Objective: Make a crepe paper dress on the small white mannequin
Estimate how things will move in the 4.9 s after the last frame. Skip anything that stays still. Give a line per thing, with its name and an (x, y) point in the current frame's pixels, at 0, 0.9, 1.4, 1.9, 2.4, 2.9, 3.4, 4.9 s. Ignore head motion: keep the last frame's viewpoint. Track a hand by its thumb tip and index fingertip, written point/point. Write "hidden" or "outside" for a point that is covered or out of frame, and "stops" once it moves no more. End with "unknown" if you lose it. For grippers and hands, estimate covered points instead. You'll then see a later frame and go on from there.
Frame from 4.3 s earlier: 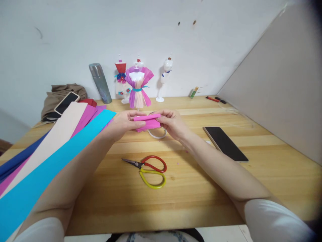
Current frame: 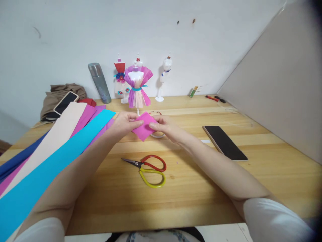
small pink crepe paper piece: (144, 126) (146, 124) (147, 124) (146, 122) (148, 133) (146, 117) (147, 116) (146, 122)
left hand: (148, 124)/(143, 125) (148, 121)/(146, 121) (148, 122)/(148, 124) (150, 122)/(148, 122) (149, 129)/(145, 128) (146, 114)/(139, 116) (145, 117)/(141, 116) (138, 119)/(140, 116)
right hand: (145, 127)/(147, 129) (148, 124)/(150, 123) (148, 125)/(152, 124) (147, 124)/(149, 122) (146, 133)/(153, 133) (147, 121)/(147, 120) (152, 117)/(152, 116) (155, 122)/(154, 119)

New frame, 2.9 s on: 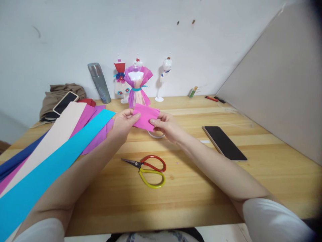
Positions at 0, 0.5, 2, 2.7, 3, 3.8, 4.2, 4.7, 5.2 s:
small pink crepe paper piece: (146, 117) (147, 116) (146, 122) (145, 124) (146, 125) (147, 132) (145, 125) (144, 134) (144, 126)
left hand: (146, 114)/(139, 116) (145, 117)/(141, 116) (138, 119)/(140, 116) (137, 120)/(139, 120) (138, 116)/(137, 124) (152, 131)/(138, 135) (152, 125)/(140, 132) (148, 130)/(140, 134) (147, 123)/(143, 127)
right hand: (147, 121)/(148, 120) (152, 118)/(152, 116) (155, 122)/(154, 120) (156, 120)/(154, 122) (152, 118)/(155, 123) (149, 122)/(154, 126) (146, 124)/(154, 131) (146, 129)/(152, 134) (155, 110)/(152, 124)

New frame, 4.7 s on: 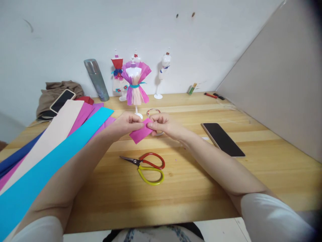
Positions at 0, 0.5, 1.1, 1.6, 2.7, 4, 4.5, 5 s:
small pink crepe paper piece: (142, 131) (143, 123) (144, 124) (145, 127) (149, 118) (145, 115) (145, 120) (147, 129)
left hand: (146, 127)/(138, 132) (145, 120)/(141, 125) (149, 121)/(145, 125) unknown
right hand: (144, 126)/(150, 131) (153, 107)/(150, 121) (149, 119)/(149, 120) (148, 121)/(148, 118) (151, 113)/(155, 115) (153, 116)/(155, 111) (157, 111)/(154, 114) (151, 116)/(155, 121)

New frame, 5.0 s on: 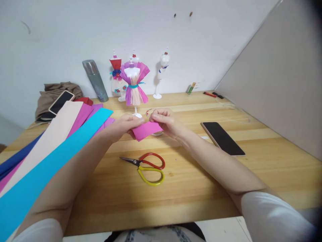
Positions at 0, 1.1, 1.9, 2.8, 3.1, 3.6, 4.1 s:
small pink crepe paper piece: (146, 130) (146, 113) (144, 123) (142, 121) (141, 121) (137, 118) (138, 117)
left hand: (148, 119)/(141, 130) (148, 112)/(145, 128) (149, 122)/(148, 127) (147, 121)/(145, 124) (148, 120)/(145, 124) (146, 119)/(142, 125) (145, 118)/(142, 124)
right hand: (150, 116)/(154, 122) (151, 115)/(149, 119) (141, 126)/(142, 125) (144, 118)/(149, 124) (142, 121)/(148, 125) (143, 118)/(150, 127) (143, 118)/(149, 122)

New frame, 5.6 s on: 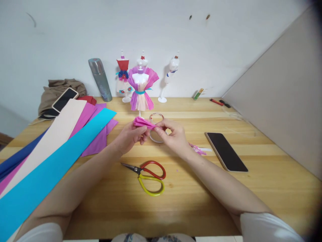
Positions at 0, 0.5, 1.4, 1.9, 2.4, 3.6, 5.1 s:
small pink crepe paper piece: (144, 124) (143, 127) (144, 130) (146, 133) (148, 131) (149, 132) (150, 128)
left hand: (151, 128)/(149, 130) (153, 129)/(148, 133) (153, 134)/(147, 133) (153, 129)/(146, 133) (152, 131)/(148, 134) (156, 133)/(149, 134) (152, 130)/(144, 129)
right hand: (155, 127)/(155, 132) (150, 130)/(155, 133) (146, 134)/(152, 137) (146, 134)/(152, 137) (147, 132)/(153, 136) (148, 130)/(154, 134) (150, 128)/(153, 128)

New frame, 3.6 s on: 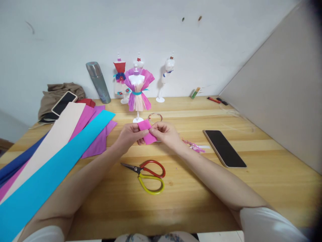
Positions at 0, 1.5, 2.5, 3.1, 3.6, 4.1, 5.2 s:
left hand: (153, 132)/(148, 134) (149, 129)/(142, 129) (149, 130)/(148, 127) (149, 129)/(146, 133) (148, 130)/(148, 127) (148, 134)/(149, 131) (152, 132)/(145, 136)
right hand: (146, 130)/(152, 134) (148, 128)/(151, 128) (152, 130)/(153, 127) (150, 130)/(154, 130) (154, 127)/(155, 128) (153, 128)/(154, 129) (148, 133)/(152, 132)

